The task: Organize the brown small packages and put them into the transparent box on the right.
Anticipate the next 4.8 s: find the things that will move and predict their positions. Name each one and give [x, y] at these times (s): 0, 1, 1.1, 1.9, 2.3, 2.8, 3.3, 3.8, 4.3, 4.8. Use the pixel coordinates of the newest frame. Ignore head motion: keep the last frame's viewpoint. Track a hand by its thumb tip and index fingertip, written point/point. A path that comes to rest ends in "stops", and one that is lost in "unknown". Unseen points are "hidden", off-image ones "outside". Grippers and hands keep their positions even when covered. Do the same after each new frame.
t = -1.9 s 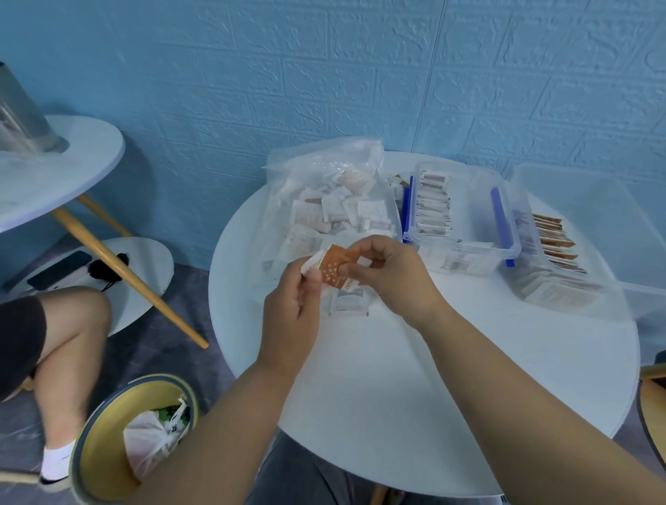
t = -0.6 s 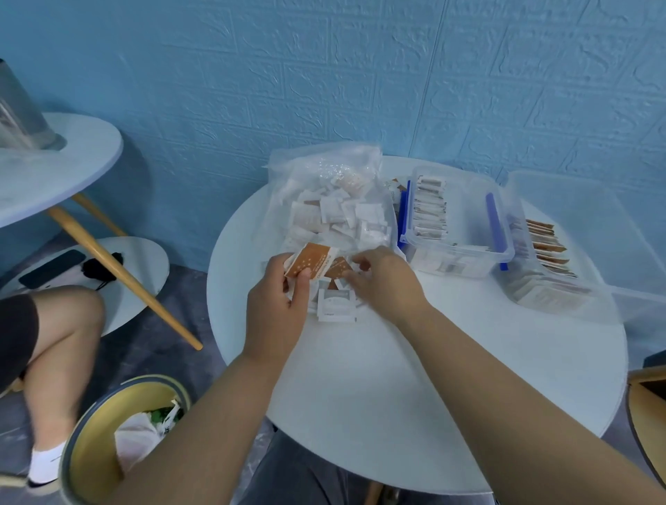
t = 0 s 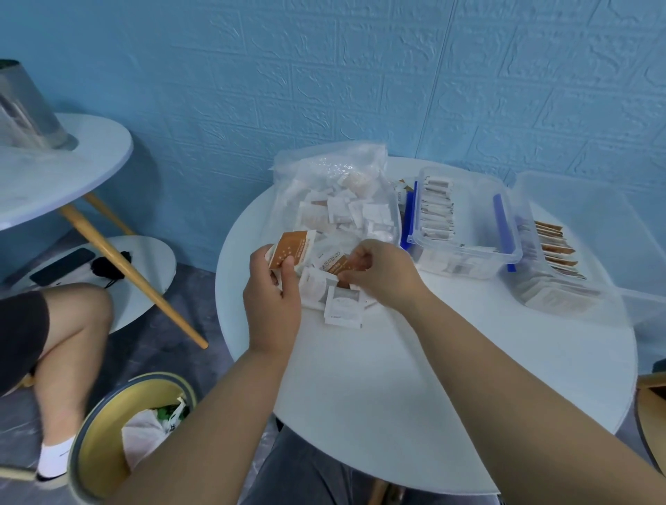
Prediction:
stack of brown packets: [291, 250] [437, 268] [454, 273] [464, 321] [460, 323] [462, 334] [452, 334] [565, 263] [584, 196] [549, 221]
left hand: [290, 256]/[277, 246] [417, 264]/[432, 254] [426, 267]/[440, 264] [456, 331]/[456, 312] [441, 330]/[455, 311] [450, 337]/[458, 318] [436, 336]/[434, 312] [534, 265]/[528, 241] [562, 259]/[539, 242] [570, 252]/[537, 246]
right hand: [339, 274]/[350, 264] [440, 273]/[444, 255] [458, 278]/[463, 266] [462, 331]/[473, 308] [473, 335]/[488, 335] [475, 336]/[486, 312] [450, 338]/[443, 316] [550, 273]/[550, 255] [583, 201]/[579, 188] [536, 214]/[535, 212]

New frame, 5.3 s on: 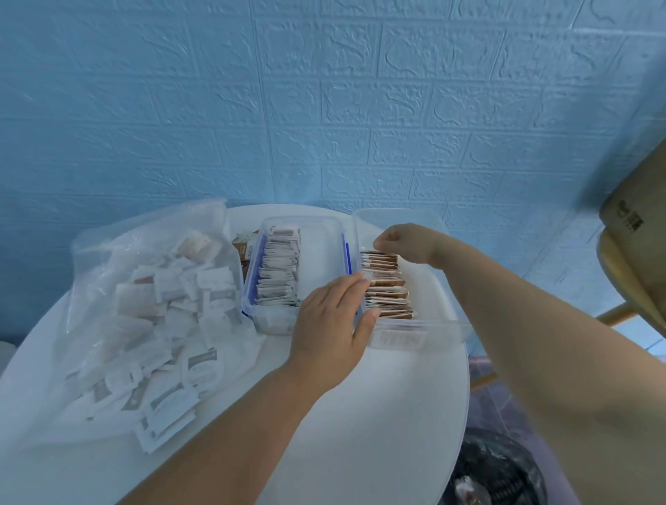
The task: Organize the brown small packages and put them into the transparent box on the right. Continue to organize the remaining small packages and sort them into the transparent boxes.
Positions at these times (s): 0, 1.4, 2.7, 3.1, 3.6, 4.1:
stack of white packets: hidden [86, 383] [86, 358] [113, 357] [115, 361] [213, 359]
left hand: [381, 306]/[372, 280] [75, 384]/[87, 368] [75, 360]/[70, 344] [107, 361]/[104, 344] [113, 359]/[111, 342] [204, 357]/[210, 340]
right hand: [373, 244]/[376, 248] [195, 387]/[192, 347] [171, 392]/[155, 371] [179, 395]/[172, 354] [178, 373]/[161, 355] [237, 364]/[217, 354]

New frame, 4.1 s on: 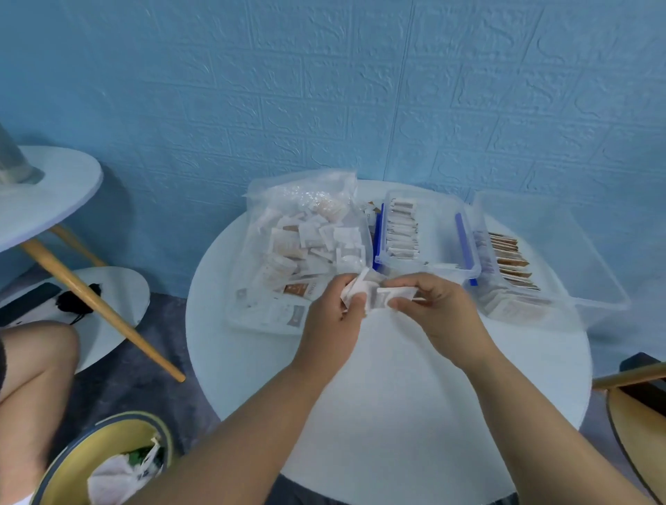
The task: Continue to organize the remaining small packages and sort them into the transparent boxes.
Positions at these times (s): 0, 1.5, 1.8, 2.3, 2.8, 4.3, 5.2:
stack of white packets: [370, 292] [399, 330] [404, 328] [401, 329] [405, 323] [439, 257] [447, 260]
left hand: [360, 290]/[367, 277] [392, 337]/[389, 306] [393, 330]/[388, 297] [398, 340]/[388, 319] [398, 325]/[390, 301] [431, 267]/[389, 236] [327, 298]/[326, 299]
right hand: [388, 300]/[384, 286] [403, 337]/[403, 295] [405, 334]/[408, 297] [406, 338]/[400, 301] [414, 324]/[398, 304] [434, 258]/[430, 251] [369, 275]/[361, 277]

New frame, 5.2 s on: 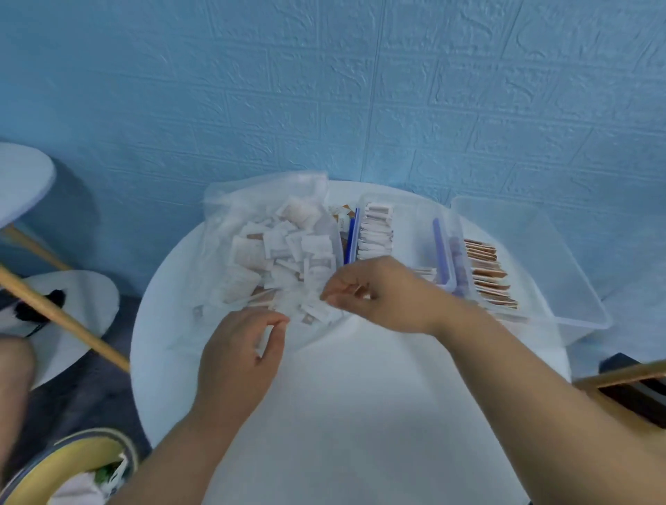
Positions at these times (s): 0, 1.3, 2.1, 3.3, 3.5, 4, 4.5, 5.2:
stack of white packets: hidden [286, 321] [277, 326] [240, 300] [244, 301] [244, 302] [251, 310] [400, 358]
left hand: [281, 322]/[284, 321] [286, 344]/[277, 308] [253, 305]/[260, 305] [234, 304]/[227, 294] [236, 305]/[230, 291] [235, 306]/[230, 293] [249, 315]/[249, 299] [388, 358]/[400, 336]
right hand: [328, 296]/[320, 298] [301, 321]/[302, 302] [281, 329]/[288, 315] [323, 301]/[303, 300] [278, 323]/[300, 295] [286, 310]/[299, 293] [323, 297]/[315, 305] [412, 352]/[418, 337]

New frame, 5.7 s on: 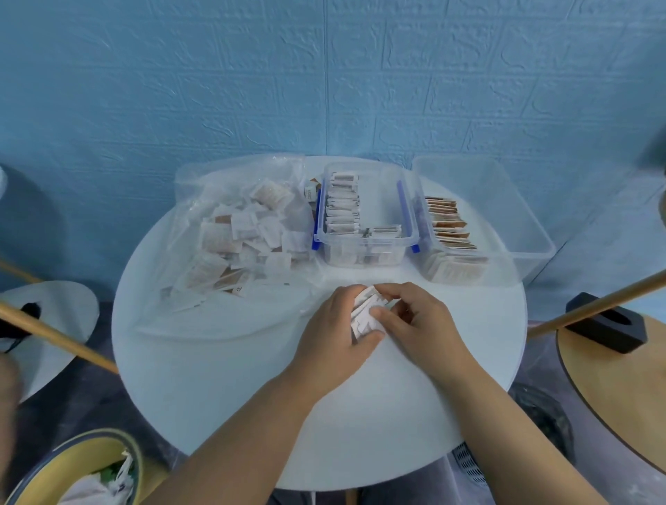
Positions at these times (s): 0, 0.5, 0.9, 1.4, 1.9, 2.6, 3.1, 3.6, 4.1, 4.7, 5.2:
stack of white packets: [368, 311] [364, 312] [363, 308] [363, 302] [386, 233] [376, 212] [384, 223] stops
left hand: [384, 327]/[371, 285] [368, 317]/[359, 290] [364, 316]/[353, 277] [358, 308]/[352, 288] [376, 241]/[367, 234] [360, 237]/[319, 211] [360, 236]/[320, 214] [264, 210]/[257, 190] [215, 188]/[200, 187] [180, 125]/[188, 151] [187, 170]/[198, 179]
right hand: [373, 309]/[371, 288] [381, 298]/[363, 285] [375, 309]/[362, 288] [378, 306]/[365, 287] [383, 243]/[375, 228] [383, 211]/[379, 208] [373, 216]/[375, 222] [328, 186]/[323, 186] [264, 182]/[285, 155] [271, 168]/[284, 176] [286, 179]/[293, 189]

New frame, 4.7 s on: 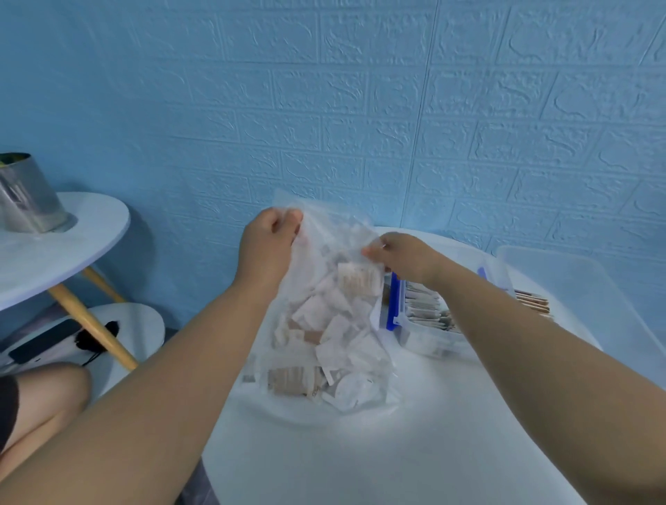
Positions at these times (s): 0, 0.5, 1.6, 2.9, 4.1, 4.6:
clear plastic bag of packets: [323, 312] [328, 319] [328, 308] [325, 293] stops
bunch of white packets: hidden hidden hidden [337, 376] [312, 345] [292, 341]
left hand: [293, 208]/[295, 230] [288, 243]/[297, 253] [308, 234]/[305, 243] [330, 391]/[321, 366] [307, 346]/[306, 334] [287, 343]/[287, 330]
right hand: [361, 248]/[369, 254] [373, 259]/[378, 270] [376, 246]/[380, 241] [358, 375]/[350, 339] [338, 356]/[342, 340] [332, 352]/[333, 331]

